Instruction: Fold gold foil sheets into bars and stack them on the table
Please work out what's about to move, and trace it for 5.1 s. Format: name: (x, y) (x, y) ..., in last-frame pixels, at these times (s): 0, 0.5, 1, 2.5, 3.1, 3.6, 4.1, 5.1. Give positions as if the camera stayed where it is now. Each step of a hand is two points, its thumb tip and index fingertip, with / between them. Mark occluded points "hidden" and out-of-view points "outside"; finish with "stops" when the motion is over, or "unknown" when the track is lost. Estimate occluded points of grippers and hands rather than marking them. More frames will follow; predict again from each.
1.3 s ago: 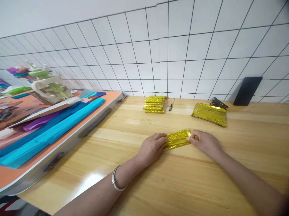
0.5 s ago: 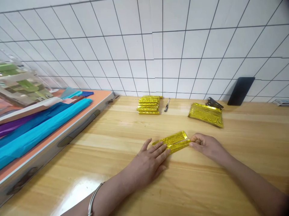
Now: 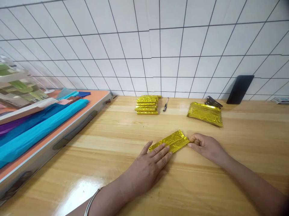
gold foil sheet: (170, 143) (169, 144) (169, 143) (168, 145) (171, 145) (167, 145) (167, 146) (174, 138)
left hand: (166, 171)/(173, 155) (166, 171)/(172, 154) (166, 171)/(172, 152) (165, 169)/(173, 154) (166, 167)/(173, 154) (164, 168)/(172, 153) (144, 150)/(150, 147) (158, 147)/(160, 144)
right hand: (190, 145)/(192, 145) (191, 145)/(191, 143) (191, 143)/(190, 140) (187, 142)/(192, 147) (190, 138)/(192, 143) (177, 164)/(171, 144) (180, 162)/(172, 143) (183, 151)/(178, 135)

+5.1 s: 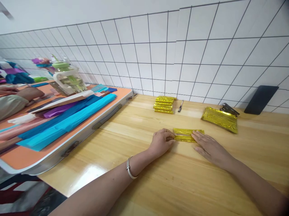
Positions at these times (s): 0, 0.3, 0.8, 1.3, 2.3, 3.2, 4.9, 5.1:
left hand: (174, 141)/(175, 139) (175, 139)/(174, 139) (175, 138)/(173, 139) (175, 138)/(173, 135) (196, 153)/(190, 135) (197, 153)/(190, 135) (204, 137)/(195, 125) (196, 140)/(190, 128)
right hand: (195, 149)/(192, 135) (196, 149)/(192, 135) (197, 149)/(193, 136) (197, 148)/(193, 136) (197, 153)/(192, 138) (224, 141)/(217, 137) (195, 139)/(192, 126) (194, 138)/(192, 127)

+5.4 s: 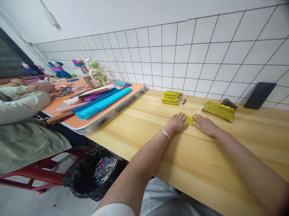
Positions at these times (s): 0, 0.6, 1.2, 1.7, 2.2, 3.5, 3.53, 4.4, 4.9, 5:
gold foil sheet: (190, 121) (193, 121) (187, 120) (187, 120) (190, 120) (193, 117) (193, 117) (199, 120) (199, 123) (198, 123)
left hand: (188, 123)/(187, 115) (187, 125)/(186, 114) (188, 122)/(187, 115) (188, 123)/(187, 116) (187, 125)/(187, 114) (186, 121)/(190, 119) (186, 121)/(190, 119) (191, 125)/(198, 124) (195, 132)/(201, 130) (196, 134)/(202, 129)
right hand: (194, 122)/(193, 115) (178, 116)/(178, 112) (187, 121)/(187, 114) (189, 123)/(189, 116) (196, 124)/(195, 116) (198, 127)/(196, 117) (198, 126)/(196, 117) (202, 125)/(195, 122) (201, 124)/(197, 117) (201, 124)/(198, 116)

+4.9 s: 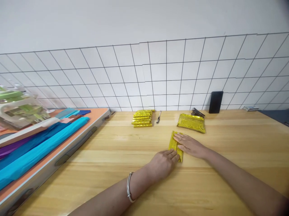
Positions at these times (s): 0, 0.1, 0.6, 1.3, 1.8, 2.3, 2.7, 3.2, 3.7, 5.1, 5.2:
left hand: (175, 163)/(181, 156) (177, 166)/(182, 155) (183, 178)/(182, 156) (183, 179)/(181, 158) (192, 199)/(185, 165) (179, 165)/(183, 159) (183, 168)/(188, 155) (188, 188)/(190, 159) (195, 213)/(191, 171) (187, 182)/(185, 156) (187, 181)/(185, 155)
right hand: (180, 147)/(174, 138) (179, 147)/(174, 137) (181, 138)/(177, 130) (171, 153)/(165, 143) (168, 137)/(166, 129) unknown

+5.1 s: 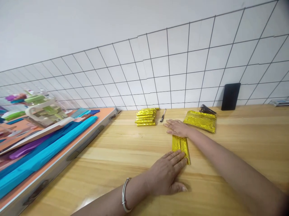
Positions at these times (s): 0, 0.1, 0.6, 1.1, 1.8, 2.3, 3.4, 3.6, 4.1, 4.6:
right hand: (168, 132)/(165, 124) (168, 132)/(165, 124) (168, 131)/(165, 125) (172, 125)/(170, 123) (192, 153)/(184, 147) (192, 153)/(184, 147) (189, 161)/(183, 157) (190, 159)/(184, 157) (186, 162)/(180, 157) (187, 158)/(183, 155)

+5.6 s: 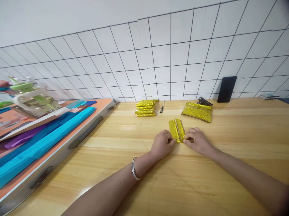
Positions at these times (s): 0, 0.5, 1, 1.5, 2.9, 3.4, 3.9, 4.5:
left hand: (174, 140)/(172, 143) (174, 139)/(171, 143) (174, 141)/(170, 142) (177, 146)/(181, 145) (178, 156)/(182, 145) (178, 156)/(179, 148) (176, 152)/(175, 152) (171, 149)/(177, 145)
right hand: (185, 140)/(187, 142) (185, 139)/(189, 141) (185, 140)/(188, 141) (184, 140)/(187, 138) (188, 147)/(181, 144) (191, 147)/(183, 145) (198, 145)/(184, 143) (197, 145)/(184, 144)

